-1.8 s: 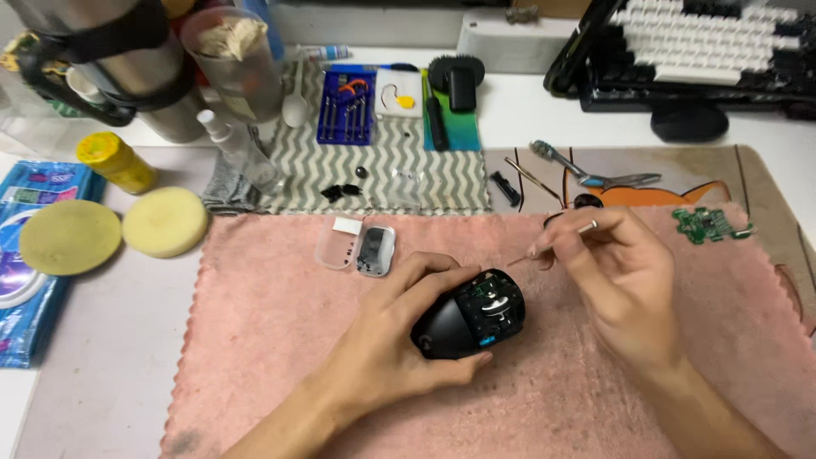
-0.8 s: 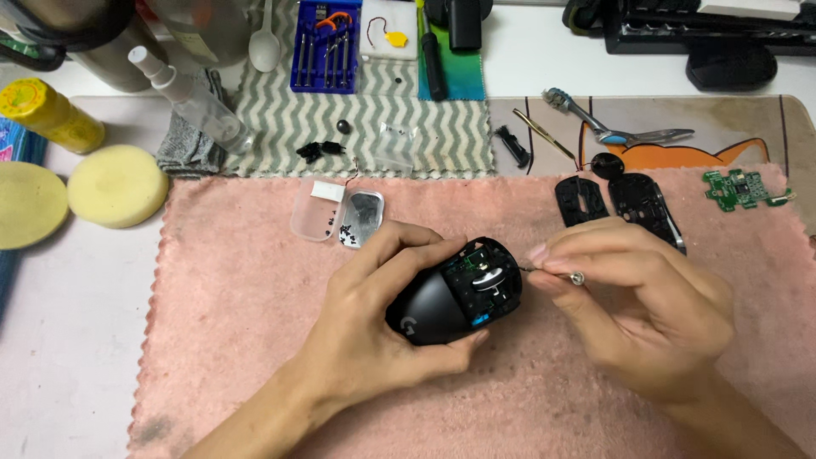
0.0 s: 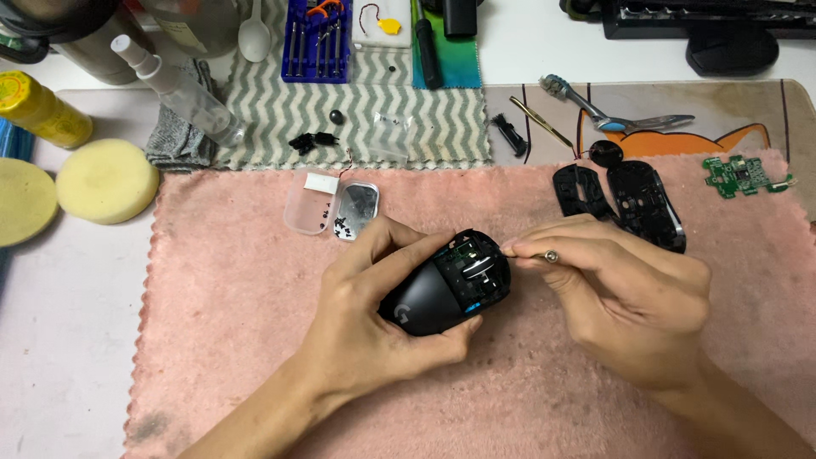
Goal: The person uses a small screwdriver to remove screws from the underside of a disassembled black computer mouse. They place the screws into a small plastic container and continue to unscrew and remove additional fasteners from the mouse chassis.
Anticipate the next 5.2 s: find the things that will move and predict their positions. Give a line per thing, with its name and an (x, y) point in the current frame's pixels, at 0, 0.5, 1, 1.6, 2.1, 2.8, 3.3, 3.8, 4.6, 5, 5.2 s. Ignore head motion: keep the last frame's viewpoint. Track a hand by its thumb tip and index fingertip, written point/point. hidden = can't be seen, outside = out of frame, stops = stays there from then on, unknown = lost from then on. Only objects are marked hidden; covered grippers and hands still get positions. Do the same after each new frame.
black computer mouse body: (446, 283) (456, 288) (447, 309) stops
small metal screwdriver: (530, 255) (538, 241) (521, 272) (520, 290) (525, 289) (517, 294) (517, 297) (517, 299) (517, 299) (514, 287) (518, 275)
left hand: (474, 324)/(454, 236) (483, 340)/(466, 241) (454, 357)/(468, 271) (468, 354)/(467, 273) (467, 353)/(465, 273) (472, 355)/(465, 272) (461, 356)/(466, 274) (470, 350)/(469, 274) (473, 353)/(469, 273) (465, 354)/(465, 273) (464, 357)/(463, 276)
right hand: (522, 253)/(522, 251) (538, 248)/(536, 222) (503, 281)/(513, 259) (510, 311)/(514, 286) (518, 311)/(519, 287) (504, 311)/(553, 311) (507, 315)/(569, 315) (543, 295)/(530, 319) (503, 321)/(570, 327) (520, 295)/(519, 286) (517, 283)/(521, 283)

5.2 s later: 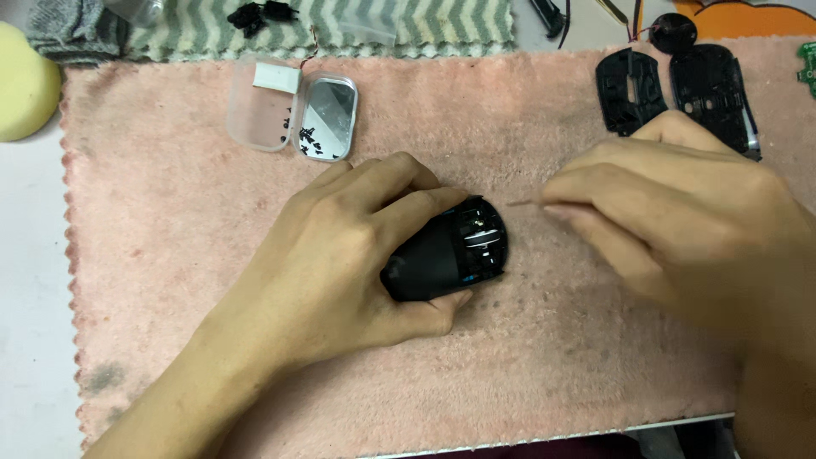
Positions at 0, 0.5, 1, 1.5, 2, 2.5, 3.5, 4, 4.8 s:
black computer mouse body: (446, 250) (437, 234) (439, 249) (448, 263) (463, 288) (473, 263) (450, 181) (413, 186) (383, 140)
small metal screwdriver: (542, 201) (593, 215) (570, 234) (551, 151) (350, 106) (603, 95) (573, 136) (513, 146) (502, 166)
left hand: (465, 306)/(467, 203) (455, 292)/(458, 181) (449, 313)/(461, 207) (458, 331)/(469, 220) (459, 347)/(488, 248) (463, 326)/(492, 222) (454, 262)/(442, 140) (382, 153)/(391, 177) (316, 83)/(391, 95)
right hand: (539, 212)/(545, 212) (515, 224)/(517, 204) (518, 247)/(509, 226) (487, 188)/(493, 177) (302, 147)/(306, 143) (542, 126)/(521, 86) (508, 172)/(502, 143) (499, 166)/(484, 134) (478, 184)/(475, 184)

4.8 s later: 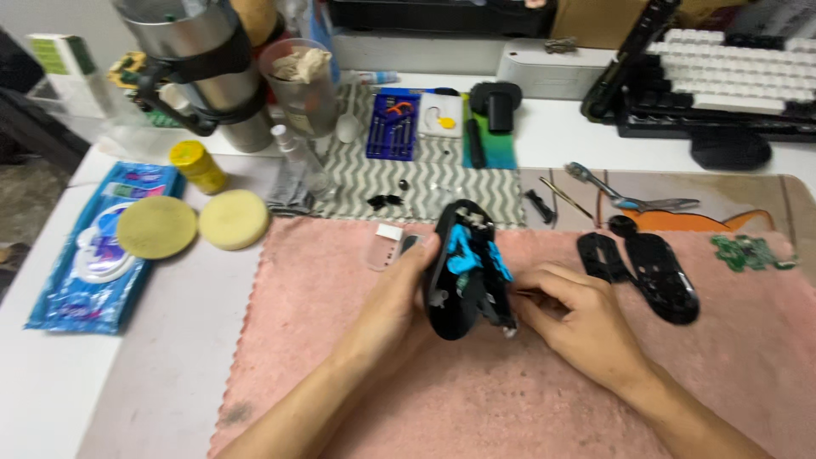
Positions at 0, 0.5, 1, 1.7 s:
black computer mouse body: (464, 270) (492, 286) (513, 288) (520, 309)
left hand: (435, 240)/(469, 249) (470, 267)/(462, 304) (505, 317)/(478, 291) (518, 353)/(513, 282)
right hand: (514, 304)/(512, 304) (571, 289)/(534, 257) (532, 306)/(528, 260) (512, 343)/(511, 282)

